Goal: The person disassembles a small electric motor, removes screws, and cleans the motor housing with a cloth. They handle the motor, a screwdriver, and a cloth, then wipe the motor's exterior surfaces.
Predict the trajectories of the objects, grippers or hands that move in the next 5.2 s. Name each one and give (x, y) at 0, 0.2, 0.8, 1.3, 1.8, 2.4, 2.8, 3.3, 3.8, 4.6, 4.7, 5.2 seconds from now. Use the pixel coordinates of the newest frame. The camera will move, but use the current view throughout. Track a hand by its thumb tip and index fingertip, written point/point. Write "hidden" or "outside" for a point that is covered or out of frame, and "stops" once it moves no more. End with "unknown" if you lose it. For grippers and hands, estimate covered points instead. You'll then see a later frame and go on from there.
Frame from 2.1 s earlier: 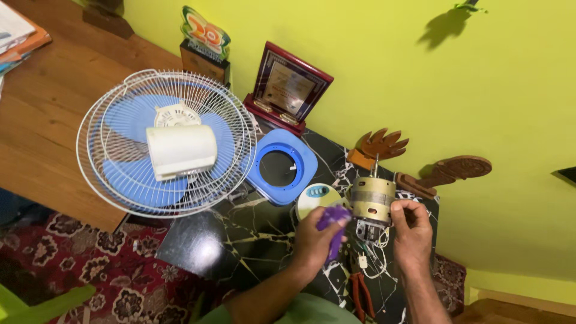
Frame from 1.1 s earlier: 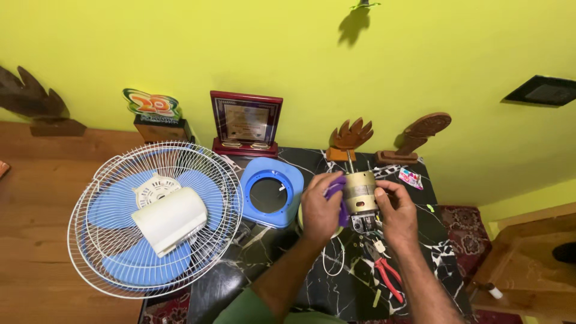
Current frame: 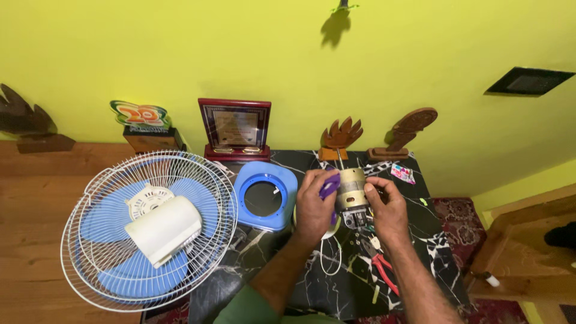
purple star-patterned cloth: (330, 191) (324, 185) (337, 184) (343, 186) (345, 187) (384, 196) (369, 180) (367, 195) (373, 184) (375, 192) (369, 193) (365, 204)
beige metal fan motor: (351, 192) (349, 190) (354, 187) (365, 189) (368, 191) (407, 195) (374, 190) (368, 186) (376, 191) (375, 192) (374, 189) (369, 185)
left hand: (335, 186)/(335, 171) (330, 185)/(328, 169) (369, 199)/(326, 169) (383, 201)/(332, 173) (374, 203)/(333, 172) (401, 207)/(394, 176) (385, 200)/(337, 175) (370, 192)/(341, 171) (378, 204)/(337, 173) (379, 202)/(334, 175) (377, 202)/(336, 173) (369, 197)/(353, 172)
right hand: (366, 185)/(366, 181) (367, 186)/(366, 181) (374, 162)/(359, 168) (356, 156)/(350, 166) (356, 156)/(354, 168) (389, 204)/(379, 192) (376, 188)/(374, 177) (372, 203)/(372, 195) (374, 189)/(375, 185) (372, 193)/(369, 191) (370, 203)/(373, 199) (372, 205)/(370, 197)

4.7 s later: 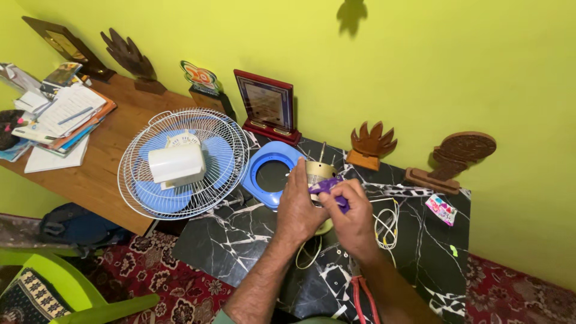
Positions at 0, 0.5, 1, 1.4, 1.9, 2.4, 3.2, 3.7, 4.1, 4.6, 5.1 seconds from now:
purple star-patterned cloth: (331, 192) (306, 192) (343, 191) (337, 212) (328, 215) (324, 235) (275, 225) (269, 175) (308, 165) (297, 158) (343, 164)
beige metal fan motor: (320, 181) (318, 176) (323, 187) (320, 191) (302, 183) (298, 183) (296, 177) (296, 177) (309, 178) (314, 180) (321, 183)
left hand: (335, 204)/(298, 158) (333, 198)/(315, 163) (339, 210)/(300, 162) (321, 188)/(307, 161) (313, 186)/(301, 164) (310, 187)/(306, 165) (266, 176)/(276, 181) (266, 162)/(279, 163) (300, 160)/(315, 156) (294, 163)/(306, 147) (333, 169)/(348, 159)
right hand: (328, 202)/(334, 200) (314, 196)/(314, 187) (341, 191)/(338, 185) (344, 207)/(335, 196) (325, 217)/(333, 210) (329, 227)/(323, 221) (282, 237)/(286, 229) (300, 181)/(328, 178) (302, 181)/(337, 173) (303, 182)/(338, 173) (310, 188)/(340, 171)

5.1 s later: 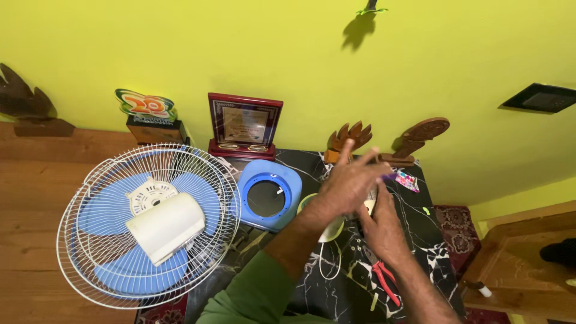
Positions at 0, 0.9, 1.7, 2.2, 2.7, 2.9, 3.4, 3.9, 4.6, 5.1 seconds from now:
purple star-patterned cloth: (389, 176) (390, 180) (380, 190) (388, 221) (381, 205) (380, 212) (367, 216) (370, 177) (368, 181) (377, 183)
beige metal fan motor: (370, 199) (368, 204) (367, 206) (366, 207) hidden hidden hidden (357, 202) (353, 197) (359, 195)
left hand: (381, 183)/(391, 170) (379, 184)/(389, 170) (377, 176)/(384, 163) (366, 190)/(361, 184) (386, 196)/(380, 194) (380, 186)/(375, 192) (364, 177)/(368, 194) (349, 179)/(330, 167) (384, 210)/(340, 175) (379, 210)/(335, 171)
right hand: (361, 206)/(381, 182) (358, 205)/(371, 180) (387, 192)/(385, 187) (421, 195)/(414, 191) (416, 175)/(411, 170) (420, 180)/(417, 175) (363, 222)/(382, 183) (374, 187)/(373, 165) (365, 186)/(373, 181) (375, 187)/(375, 179)

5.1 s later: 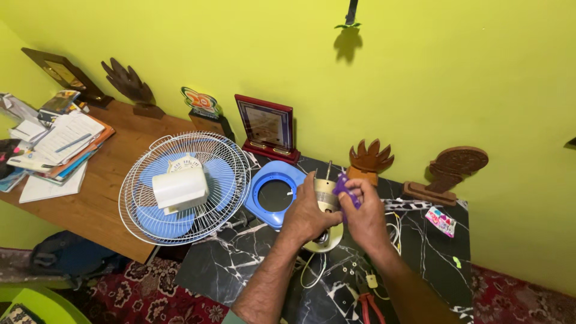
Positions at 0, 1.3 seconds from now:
right hand: (341, 194)/(346, 187) (329, 194)/(336, 190)

